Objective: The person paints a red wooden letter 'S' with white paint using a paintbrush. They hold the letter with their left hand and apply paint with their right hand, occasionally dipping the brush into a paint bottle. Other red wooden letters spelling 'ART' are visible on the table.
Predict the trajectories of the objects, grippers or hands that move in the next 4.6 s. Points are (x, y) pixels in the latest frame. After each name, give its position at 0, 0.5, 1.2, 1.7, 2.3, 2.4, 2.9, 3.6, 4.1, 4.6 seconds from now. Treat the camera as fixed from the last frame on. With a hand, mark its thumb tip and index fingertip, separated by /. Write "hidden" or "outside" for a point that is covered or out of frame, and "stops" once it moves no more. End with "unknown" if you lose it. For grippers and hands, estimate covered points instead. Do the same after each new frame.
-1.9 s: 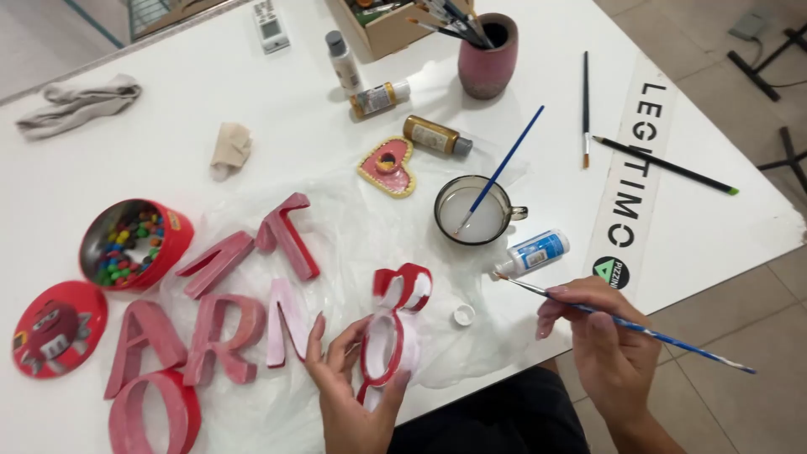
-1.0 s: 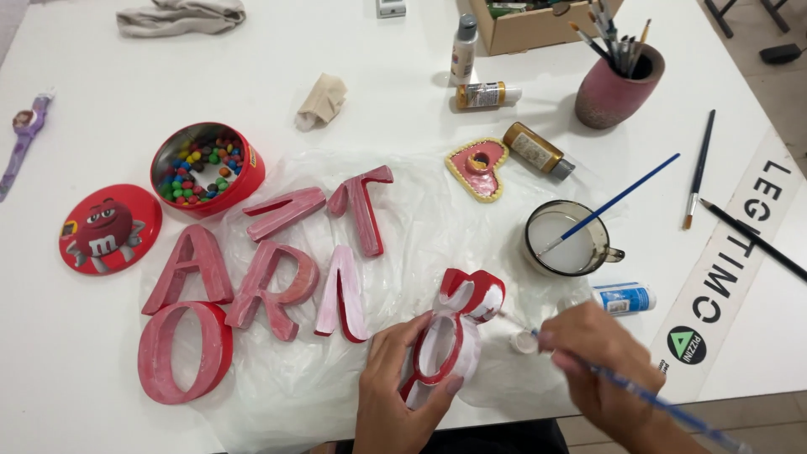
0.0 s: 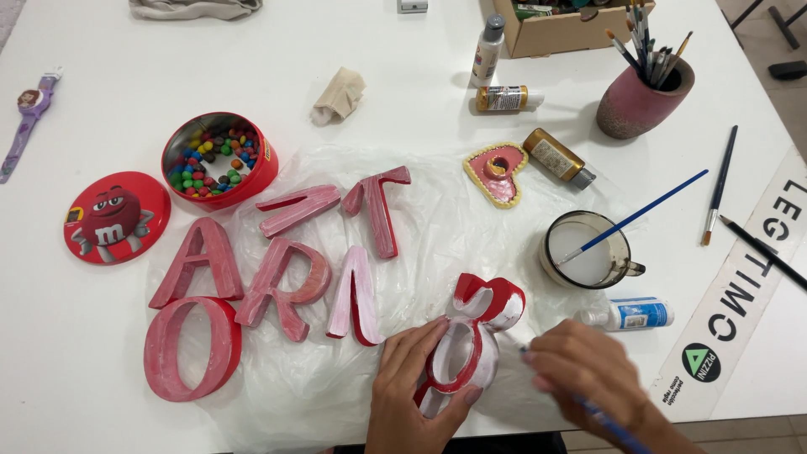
paint-stained blue paintbrush: (593, 411) (573, 411) (563, 407) (577, 406) (666, 334) (631, 389) (647, 384) (641, 249) (631, 260) (646, 251)
right hand: (533, 379)/(526, 364) (517, 379)/(512, 365) (521, 388)/(516, 370) (529, 385)/(522, 367) (588, 310)/(571, 308) (566, 352)/(557, 342) (565, 346)/(559, 343) (583, 261)/(563, 277) (577, 268)/(562, 287) (591, 259)/(566, 274)

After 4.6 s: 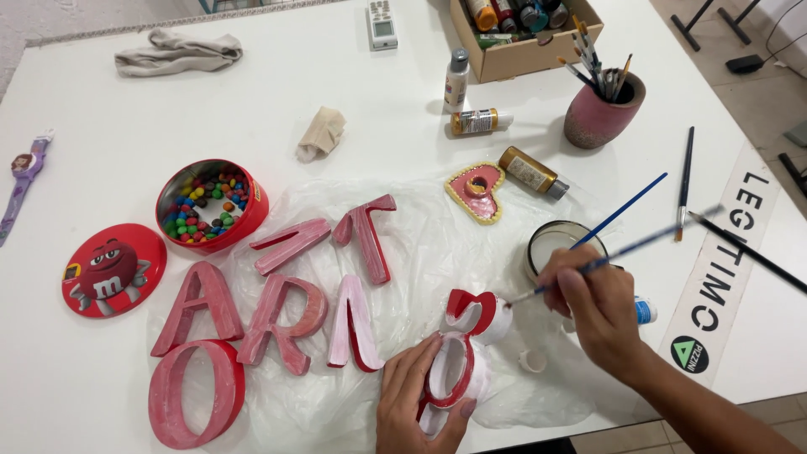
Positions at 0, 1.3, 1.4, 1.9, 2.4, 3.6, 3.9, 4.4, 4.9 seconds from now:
red and white ornate wooden letter: (460, 358) (459, 358) (460, 358) (459, 358) (458, 358) (446, 350) (445, 362) stops
paint-stained blue paintbrush: (614, 256) (584, 412) (582, 410) (610, 405) (600, 416) (618, 385) (589, 367) (650, 336) (700, 342)
left hand: (471, 398)/(439, 340) (467, 394)/(437, 338) (468, 394)/(438, 338) (466, 394)/(437, 337) (465, 391)/(437, 337) (481, 379)/(424, 333) (564, 389)/(525, 350) (562, 394)/(524, 342) (483, 385)/(423, 342)
right hand: (566, 268)/(546, 284) (535, 394)/(521, 375) (528, 390)/(516, 374) (535, 380)/(524, 364) (523, 388)/(513, 369) (569, 370)/(563, 372) (553, 364)/(553, 370) (596, 341)/(587, 350) (646, 334)/(616, 331)

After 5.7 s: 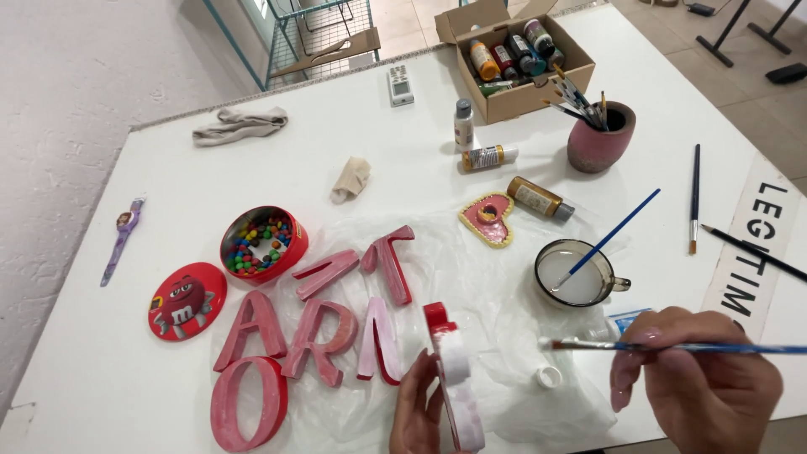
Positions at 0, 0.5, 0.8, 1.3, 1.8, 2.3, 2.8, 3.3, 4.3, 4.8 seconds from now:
red and white ornate wooden letter: (453, 375) (426, 400) (463, 400) (479, 389) stops
paint-stained blue paintbrush: (687, 347) (685, 354) (651, 376) (634, 375) (646, 346) (618, 332) (624, 339) (666, 343) (675, 365) (631, 339)
left hand: (423, 412)/(423, 356) (486, 453)/(387, 386) (479, 411)/(416, 400) (471, 412)/(444, 393) (473, 410)/(447, 391) (477, 407)/(446, 390) (483, 404)/(443, 388) stops
right hand: (668, 356)/(649, 342) (688, 361)/(653, 345) (625, 377)/(590, 370) (553, 378)/(529, 382) (581, 360)/(557, 378) (568, 346)/(546, 364) (573, 348)/(544, 362) (603, 347)/(588, 358) (620, 364)/(600, 371) (576, 342)/(558, 353)

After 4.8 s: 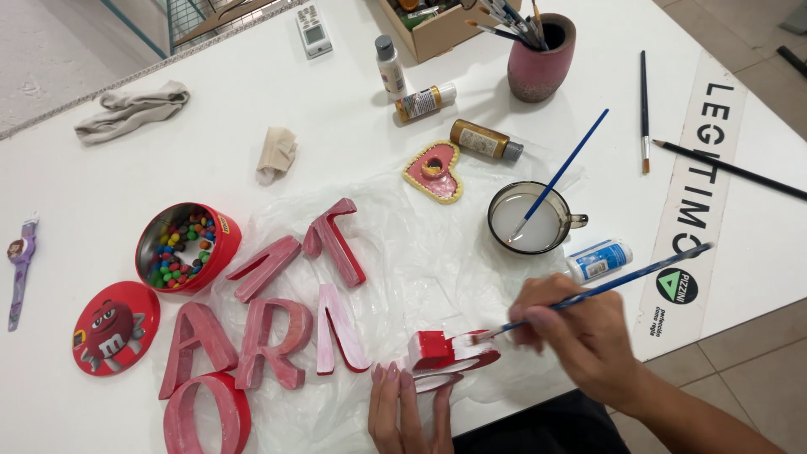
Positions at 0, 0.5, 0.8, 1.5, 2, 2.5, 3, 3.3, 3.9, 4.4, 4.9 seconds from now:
red and white ornate wooden letter: (445, 357) (444, 357) (444, 358) (447, 356) (447, 356) (448, 355) (441, 351) (440, 349) (438, 350) (440, 350) (427, 379)
paint-stained blue paintbrush: (590, 294) (583, 286) (592, 290) (605, 320) (620, 301) (632, 286) (667, 283) (713, 277) (782, 250) (799, 215) (623, 315)
white paint bottle with blue label: (595, 261) (595, 261) (595, 261) (595, 261) (595, 261) (581, 270) (612, 286) (617, 294) stops
left hand: (451, 374)/(406, 376) (449, 377)/(404, 376) (448, 376)/(404, 376) (448, 375)/(408, 376) (449, 374)/(406, 377) (450, 372)/(408, 376) (445, 371)/(401, 368) (447, 374)/(402, 368) (450, 372)/(399, 368) (450, 373)/(400, 369) (444, 384)/(383, 396)
right hand: (532, 307)/(515, 320) (527, 300)/(507, 312) (538, 303)/(516, 311) (549, 320)/(546, 326) (565, 308)/(552, 321) (601, 287)/(604, 280) (615, 304)/(656, 287) (647, 301)/(682, 263) (700, 260)/(672, 274) (759, 219)/(703, 245) (574, 327)/(543, 338)

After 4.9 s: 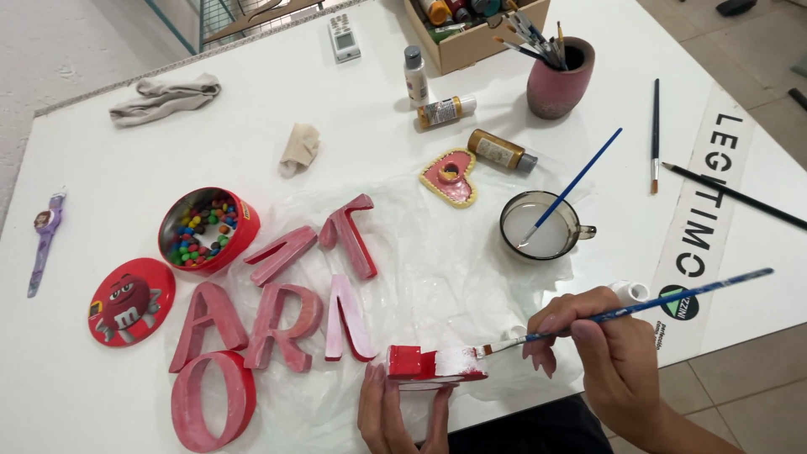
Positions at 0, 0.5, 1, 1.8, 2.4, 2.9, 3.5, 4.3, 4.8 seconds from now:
red and white ornate wooden letter: (431, 368) (432, 367) (429, 367) (433, 363) (429, 358) (423, 359) (414, 361) (429, 357) (436, 352)
paint-stained blue paintbrush: (625, 310) (631, 319) (613, 315) (639, 342) (646, 384) (636, 403) (621, 377) (640, 294) (561, 277)
right hand: (579, 319)/(549, 329) (580, 324)/(550, 333) (559, 324)/(528, 329) (588, 349)/(557, 349) (590, 375)/(556, 361) (579, 388)/(549, 370) (577, 368)/(541, 352) (589, 298)/(558, 307) (501, 300)/(493, 314)

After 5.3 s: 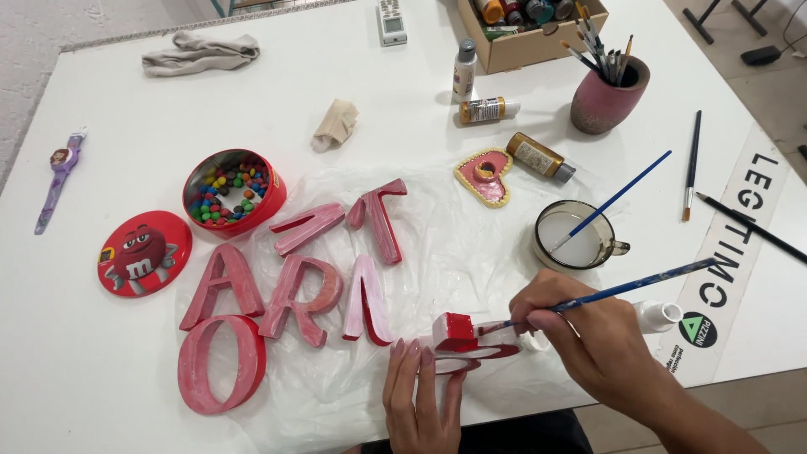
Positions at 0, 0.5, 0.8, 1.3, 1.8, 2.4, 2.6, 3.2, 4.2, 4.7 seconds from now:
red and white ornate wooden letter: (463, 343) (463, 344) (465, 343) (446, 344) (463, 340) stops
paint-stained blue paintbrush: (595, 296) (655, 316) (680, 336) (672, 361) (647, 320) (592, 306) (586, 291) (562, 262) (598, 246) (582, 277)
left hand: (462, 365)/(426, 352) (462, 364)/(424, 354) (460, 364)/(423, 354) (464, 363)/(407, 353) (468, 361)/(424, 350) (460, 363)/(429, 350) stops
right hand: (539, 309)/(521, 322) (583, 326)/(553, 324) (634, 334)/(605, 336) (633, 357)/(605, 349) (559, 334)/(548, 331) (522, 323)/(512, 327) (526, 311)/(520, 320) (515, 288)/(505, 296) (536, 268)/(539, 284) (512, 298)/(515, 304)

